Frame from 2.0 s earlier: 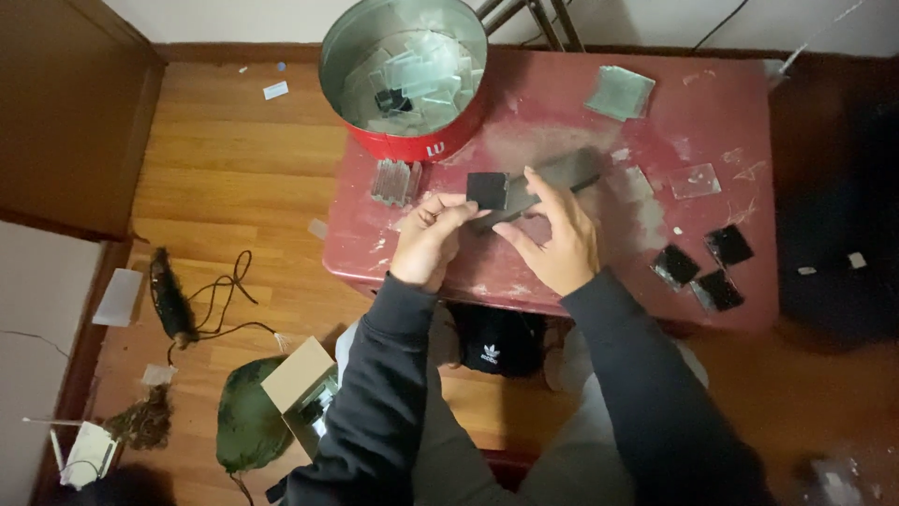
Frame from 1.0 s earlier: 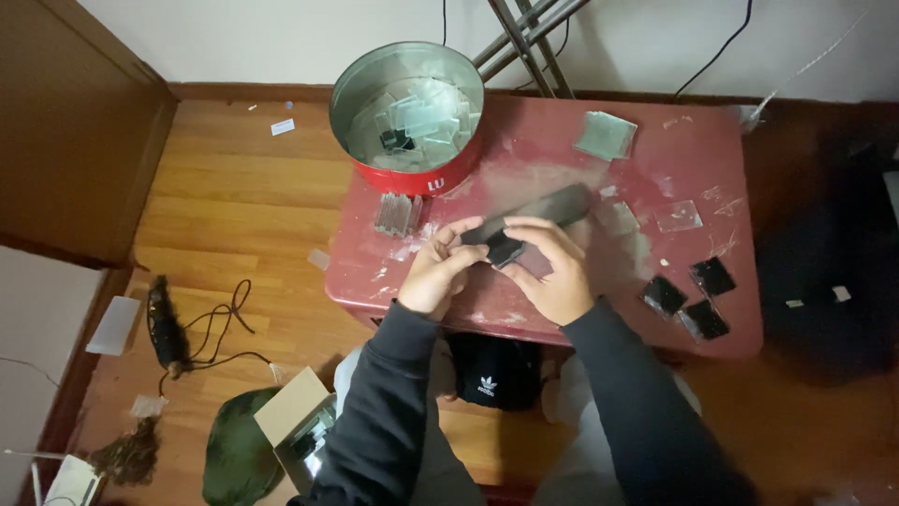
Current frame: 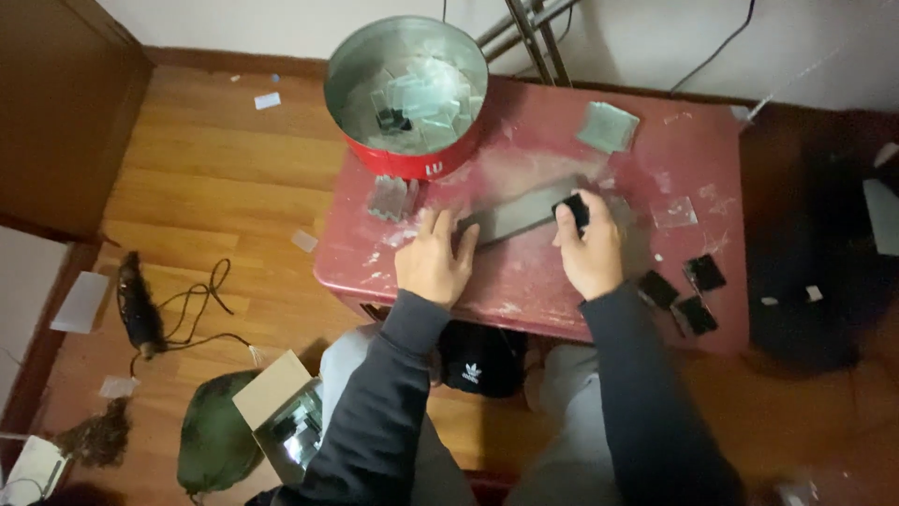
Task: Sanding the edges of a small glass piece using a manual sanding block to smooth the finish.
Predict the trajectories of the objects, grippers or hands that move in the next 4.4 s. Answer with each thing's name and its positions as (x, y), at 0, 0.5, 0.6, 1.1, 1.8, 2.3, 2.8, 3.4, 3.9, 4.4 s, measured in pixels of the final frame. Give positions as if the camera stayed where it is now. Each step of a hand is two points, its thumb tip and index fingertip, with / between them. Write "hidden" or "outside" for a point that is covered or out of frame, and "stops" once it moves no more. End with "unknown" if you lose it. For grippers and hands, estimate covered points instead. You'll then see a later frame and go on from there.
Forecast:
small black square glass piece: (572, 212) (580, 210) (591, 208) (586, 208) (576, 215) (562, 224) (564, 218) (562, 222) (578, 220) (574, 221)
left hand: (476, 232)/(456, 217) (488, 253)/(474, 218) (487, 252)/(476, 219) (487, 256)/(476, 222) stops
right hand: (562, 212)/(574, 198) (566, 211)/(582, 192) (575, 210)/(594, 194) (568, 214)/(595, 189) (570, 220)/(588, 197) (553, 229)/(566, 207) (556, 224)/(569, 203) (553, 229)/(566, 207) (568, 225)/(584, 204) (563, 223)/(576, 203)

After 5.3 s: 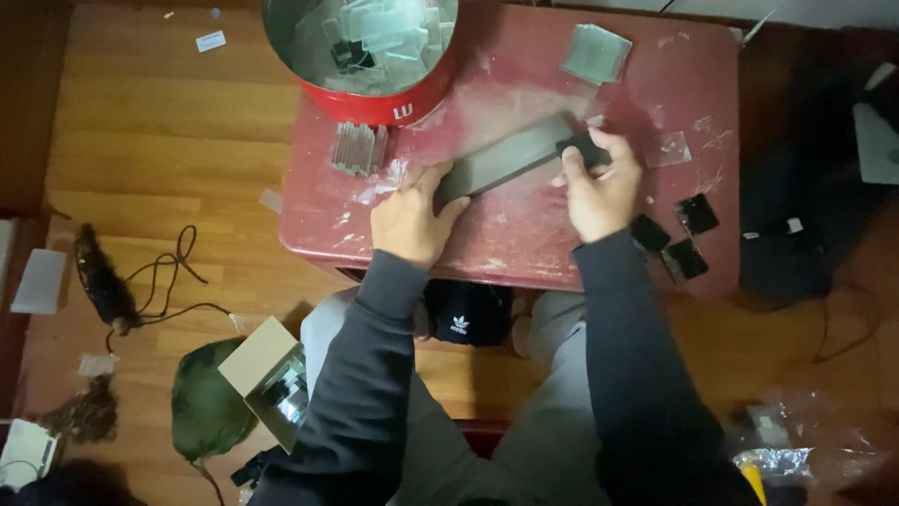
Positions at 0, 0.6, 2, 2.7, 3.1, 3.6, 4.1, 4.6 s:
small black square glass piece: (582, 150) (564, 153) (547, 161) (574, 149) (549, 164) (547, 162) (582, 146) (562, 151)
right hand: (570, 149)/(587, 129) (560, 157)/(574, 138) (538, 163)/(556, 142) (566, 150)/(585, 125) (542, 167)/(558, 141) (538, 168)/(554, 141) (577, 150)/(594, 127) (574, 144)/(571, 125)

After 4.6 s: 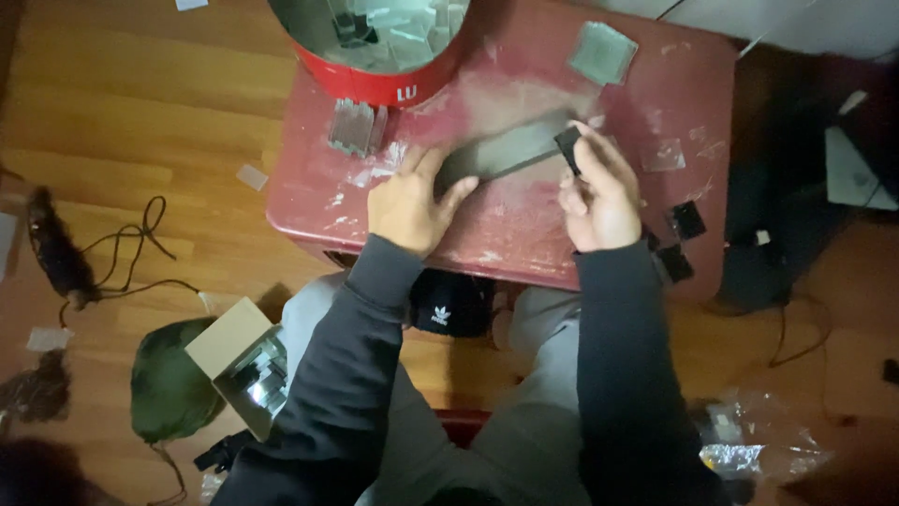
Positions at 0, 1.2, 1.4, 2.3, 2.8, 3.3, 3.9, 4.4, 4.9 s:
small black square glass piece: (569, 149) (502, 176) (496, 176) (500, 162) (488, 150) (484, 150) (503, 152) (498, 153) (472, 152)
left hand: (469, 184)/(452, 152) (486, 180)/(478, 160) (495, 188)/(481, 165) (494, 185)/(486, 151) (467, 159)/(464, 152) (464, 167)/(459, 150) (457, 156)/(464, 134) (468, 164)/(463, 139) (450, 151)/(450, 141)
right hand: (583, 142)/(579, 123) (517, 172)/(496, 153) (509, 166)/(490, 143) (500, 166)/(497, 138) (497, 170)/(499, 144) (512, 162)/(501, 161) (485, 174)/(523, 134) (488, 174)/(524, 139) (478, 184)/(524, 132)

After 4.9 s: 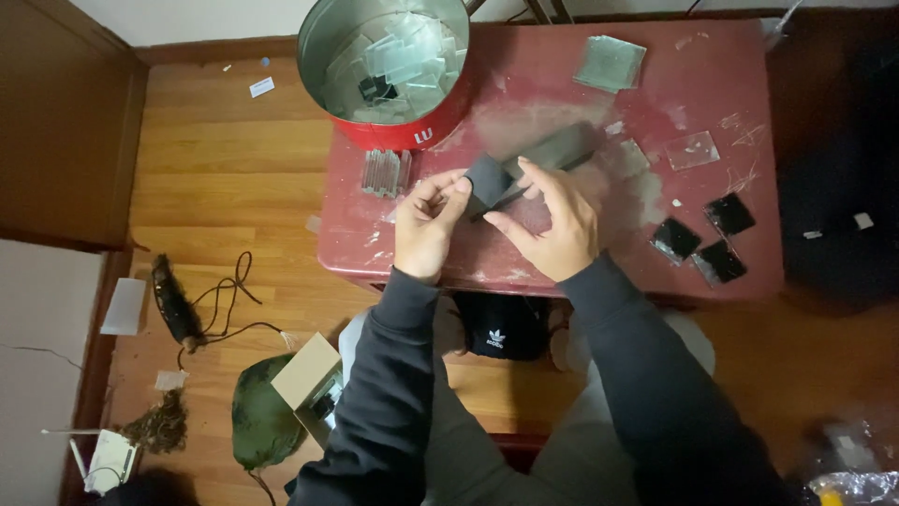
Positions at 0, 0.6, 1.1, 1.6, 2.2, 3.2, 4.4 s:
small black square glass piece: (486, 180) (483, 185) (511, 173) (495, 201) (513, 193) (511, 179) (529, 160)
left hand: (464, 182)/(465, 173) (461, 187)/(461, 176) (471, 192)/(464, 174) (489, 205)/(491, 194) (464, 200)/(461, 187) (482, 213)/(465, 180) (484, 209)/(465, 177)
right hand: (488, 209)/(522, 157) (481, 213)/(497, 191) (523, 185)/(526, 185) (503, 202)/(495, 205) (510, 209)/(516, 190) (498, 185)/(515, 174) (520, 167)/(537, 159)

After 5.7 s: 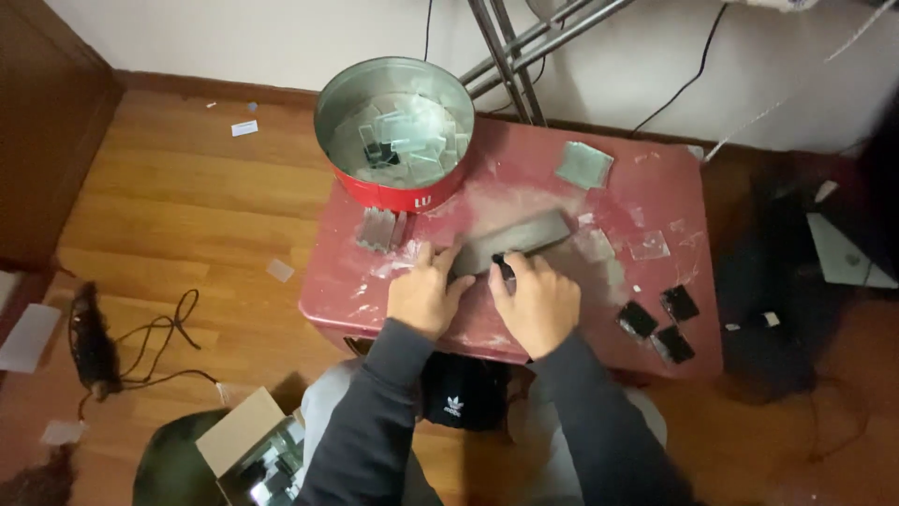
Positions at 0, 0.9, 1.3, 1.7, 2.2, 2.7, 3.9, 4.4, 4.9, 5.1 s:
small black square glass piece: (503, 264) (514, 244) (542, 248) (572, 221) (531, 300) (575, 268) (539, 259) (516, 267) (501, 272) (517, 254)
left hand: (470, 283)/(459, 249) (465, 252)/(445, 232) (462, 252)/(456, 235) (483, 255)/(460, 224) (492, 321)/(469, 279) (489, 289)/(479, 256) (494, 291)/(466, 238) (486, 286)/(465, 253) (477, 292)/(466, 254) (475, 292)/(465, 251)
right hand: (493, 270)/(509, 266) (509, 251)/(516, 244) (534, 256)/(542, 245) (552, 223)/(575, 210) (517, 305)/(531, 297) (559, 269)/(571, 258) (523, 263)/(543, 257) (503, 272)/(523, 259) (491, 276)/(505, 264) (509, 254)/(524, 249)

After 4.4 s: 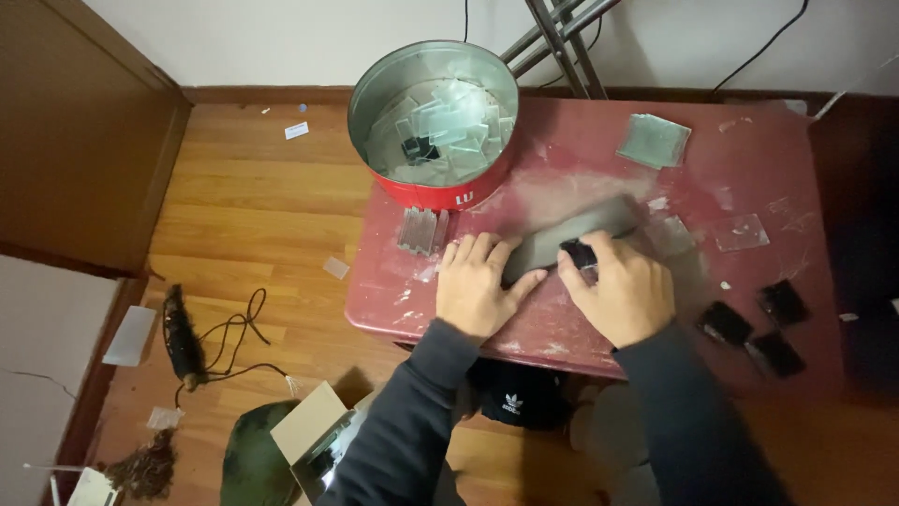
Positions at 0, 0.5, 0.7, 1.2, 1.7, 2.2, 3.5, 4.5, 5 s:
small black square glass piece: (577, 253) (560, 260) (579, 238) (562, 256) (583, 240) (566, 252) (571, 241) (580, 229) (566, 244)
right hand: (561, 260)/(586, 244) (547, 266)/(564, 251) (568, 239)/(587, 232) (551, 268)/(567, 246) (571, 249)/(591, 236) (555, 263)/(570, 251) (562, 252)/(577, 235) (572, 236)/(586, 224) (555, 251)/(571, 241)

